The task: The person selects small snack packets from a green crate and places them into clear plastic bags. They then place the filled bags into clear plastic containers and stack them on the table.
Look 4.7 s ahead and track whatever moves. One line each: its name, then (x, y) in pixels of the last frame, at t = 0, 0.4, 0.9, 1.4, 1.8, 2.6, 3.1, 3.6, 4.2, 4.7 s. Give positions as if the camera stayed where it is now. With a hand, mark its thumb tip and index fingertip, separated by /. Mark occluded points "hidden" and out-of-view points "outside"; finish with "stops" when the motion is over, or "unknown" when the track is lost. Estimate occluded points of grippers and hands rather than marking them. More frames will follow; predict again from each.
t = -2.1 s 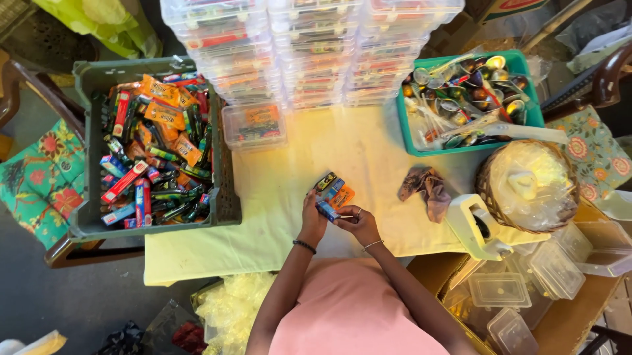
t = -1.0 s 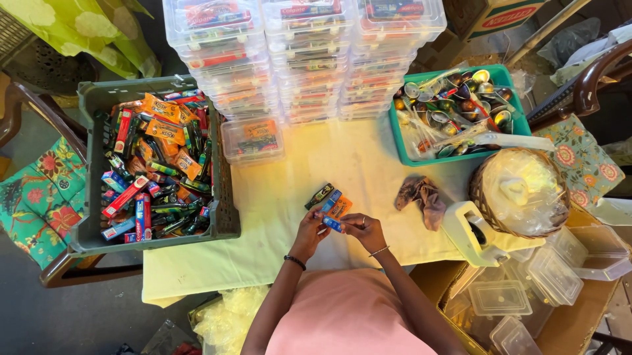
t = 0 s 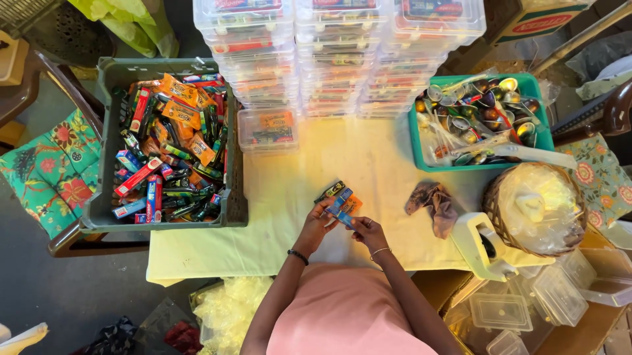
red and blue-green small toothpaste box: (342, 216) (318, 200) (292, 199) stops
left hand: (330, 214)/(332, 202) (310, 207)/(309, 196) (262, 201)/(267, 193) (223, 156)/(213, 125) (217, 156)/(215, 136) (201, 136)/(208, 134) (183, 139)/(191, 133) (191, 138)/(199, 135) stops
right hand: (353, 220)/(349, 222) (360, 207)/(353, 203) (365, 215)/(360, 213) (362, 215)/(358, 213) (360, 214)/(355, 213) (511, 258)/(517, 254) (506, 219)/(518, 213) (511, 203)/(508, 189) (531, 202)/(536, 201) (518, 203)/(524, 199)

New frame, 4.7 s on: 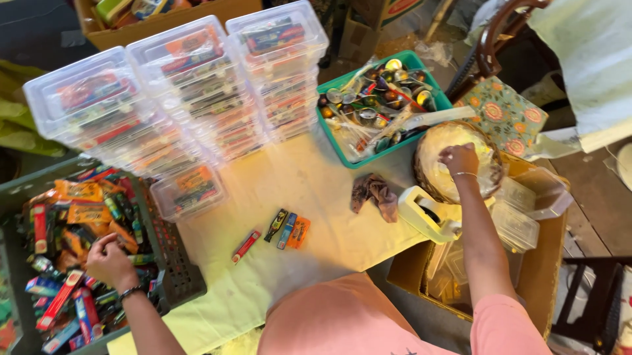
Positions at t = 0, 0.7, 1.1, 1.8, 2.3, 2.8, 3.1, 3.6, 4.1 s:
small clear plastic bag: hidden hidden hidden (473, 153) (335, 245) (273, 248) (361, 203) hidden hidden
left hand: (107, 245)/(114, 235) (107, 250)/(116, 240) (110, 248)/(119, 238) (107, 247)/(115, 237) (304, 252)/(288, 217) (286, 265)/(279, 253) (372, 230)/(382, 213) (429, 174)/(431, 165) (421, 187)/(429, 175)
right hand: (441, 160)/(443, 154) (436, 144)/(459, 134) (450, 145)/(464, 131) (469, 125)/(497, 112) (341, 234)/(330, 223) (446, 183)/(453, 175) (435, 184)/(450, 175) (441, 175)/(455, 169) (437, 170)/(451, 144)

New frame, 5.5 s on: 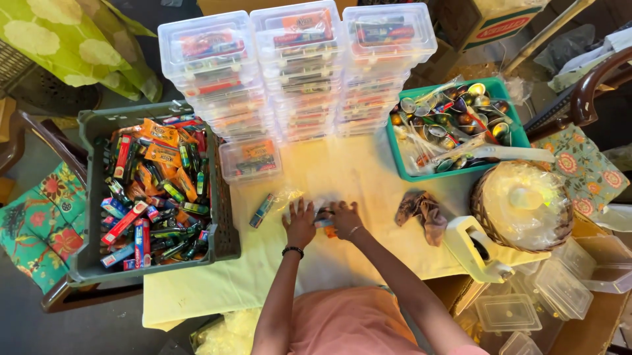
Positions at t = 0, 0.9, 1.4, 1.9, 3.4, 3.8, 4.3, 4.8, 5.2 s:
blue and red small toothpaste box: (324, 223) (393, 208) (393, 208) (393, 208) (393, 208) (393, 208) (393, 208) (391, 200) (391, 200)
black and yellow packet: (324, 213) (374, 215) (361, 223) (350, 227) (326, 206) (317, 199) stops
orange sachet: (331, 232) (357, 220) (377, 211) stops
small clear plastic bag: (292, 200) (321, 197) (322, 198) (321, 208) (326, 208) (323, 207) (317, 203) stops
left hand: (315, 224)/(311, 203) (327, 228)/(320, 216) (320, 225)/(317, 220) (326, 225)/(325, 224) (344, 229)/(344, 222) (344, 229)/(344, 219) (343, 231)/(334, 209) (335, 235)/(334, 209) (336, 235)/(332, 209)
right hand: (339, 233)/(325, 215) (369, 214)/(374, 205) (367, 236)/(371, 221) (366, 237)/(365, 230) (348, 228)/(348, 225) (347, 222)/(343, 215) (347, 230)/(343, 214) (383, 219)/(386, 203) (390, 218)/(386, 205)

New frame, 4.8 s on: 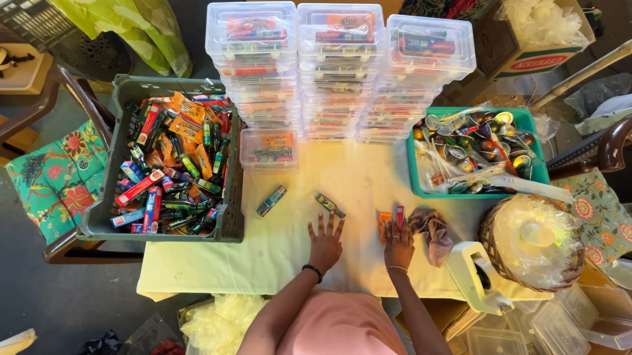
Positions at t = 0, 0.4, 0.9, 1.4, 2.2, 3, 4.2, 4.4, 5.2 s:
blue and red small toothpaste box: (400, 219) (400, 219) (379, 224) (359, 236) (361, 249) (323, 213) stops
orange sachet: (385, 225) (385, 225) (385, 225) (385, 225) (385, 225) (385, 225) (387, 226) (388, 226) (346, 241)
left hand: (339, 244)/(342, 218) (340, 245)/(340, 218) (351, 232)/(346, 217) (343, 239)/(335, 218) (328, 231)/(324, 207) (339, 238)/(331, 216) (337, 240)/(330, 217) (335, 243)/(326, 219) (334, 245)/(332, 237)
right hand: (389, 236)/(394, 221) (395, 236)/(393, 223) (385, 240)/(386, 231) (369, 252)/(366, 240) (374, 262)/(368, 253) (345, 237)/(343, 233) (388, 243)/(391, 234) (392, 232)/(401, 217) (356, 242)/(357, 239)

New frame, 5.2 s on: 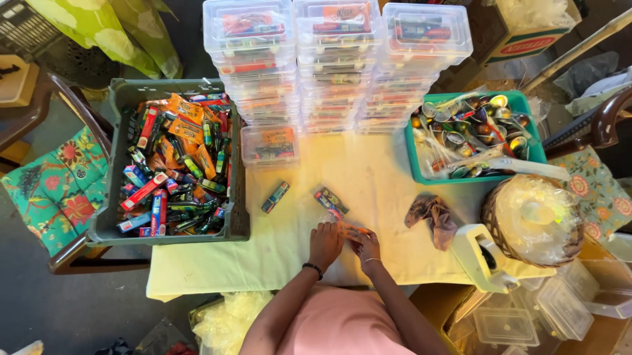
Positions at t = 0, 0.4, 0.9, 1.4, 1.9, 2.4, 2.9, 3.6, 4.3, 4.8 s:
orange sachet: (351, 231) (331, 222) (322, 216) (316, 211) (311, 205) stops
left hand: (339, 236)/(336, 228) (339, 238)/(339, 234) (340, 239)/(338, 225) (339, 235)/(337, 233) (338, 233)/(337, 217) (344, 240)/(343, 218) (338, 229)/(333, 211) (321, 256)/(317, 237) (584, 318)/(592, 284) unknown
right hand: (361, 232)/(361, 229) (347, 233)/(347, 229) (352, 232)/(343, 232) (362, 219)/(337, 225) (354, 223)/(342, 227) (417, 260)/(408, 257) (429, 315)/(426, 310) (452, 299)/(470, 282) (451, 287)/(465, 288) (474, 302)/(494, 312)

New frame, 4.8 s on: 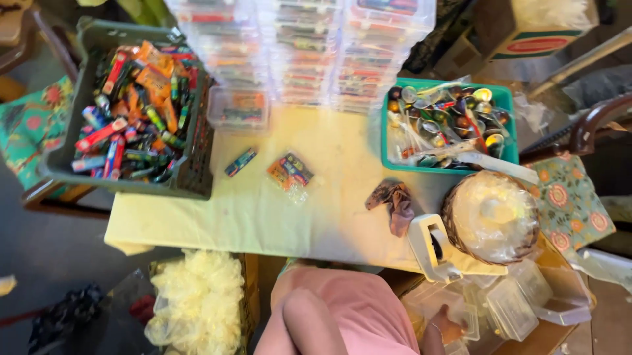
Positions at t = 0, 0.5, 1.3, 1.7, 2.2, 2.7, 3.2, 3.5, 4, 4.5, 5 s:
blue and red small toothpaste box: (293, 172) (293, 172) (293, 172) (293, 172) (293, 172) (293, 172) (262, 190) stops
black and yellow packet: (299, 166) (299, 166) (299, 166) (299, 166) (299, 166) (299, 166) (267, 184) stops
orange sachet: (280, 176) (280, 176) (280, 176) (280, 176) (280, 176) (280, 176) (251, 195) (245, 198) stops
small clear plastic bag: (291, 177) (291, 177) (291, 177) (292, 177) (293, 178) (294, 180) (261, 196) (254, 197) stops
clear plastic lidded container: hidden (552, 324) (347, 207) (344, 207) (344, 209) (343, 210) (324, 210) (323, 212) (324, 210) (320, 205) (319, 207)
right hand: (440, 308)/(459, 322) (505, 313)/(530, 318) (350, 230)/(373, 226) (344, 231)/(367, 223) (344, 231)/(367, 222) (342, 229)/(365, 224) (335, 216)/(352, 198) (332, 224)/(344, 208) (335, 224)/(350, 215) (320, 223)/(317, 237) (330, 217)/(326, 230)

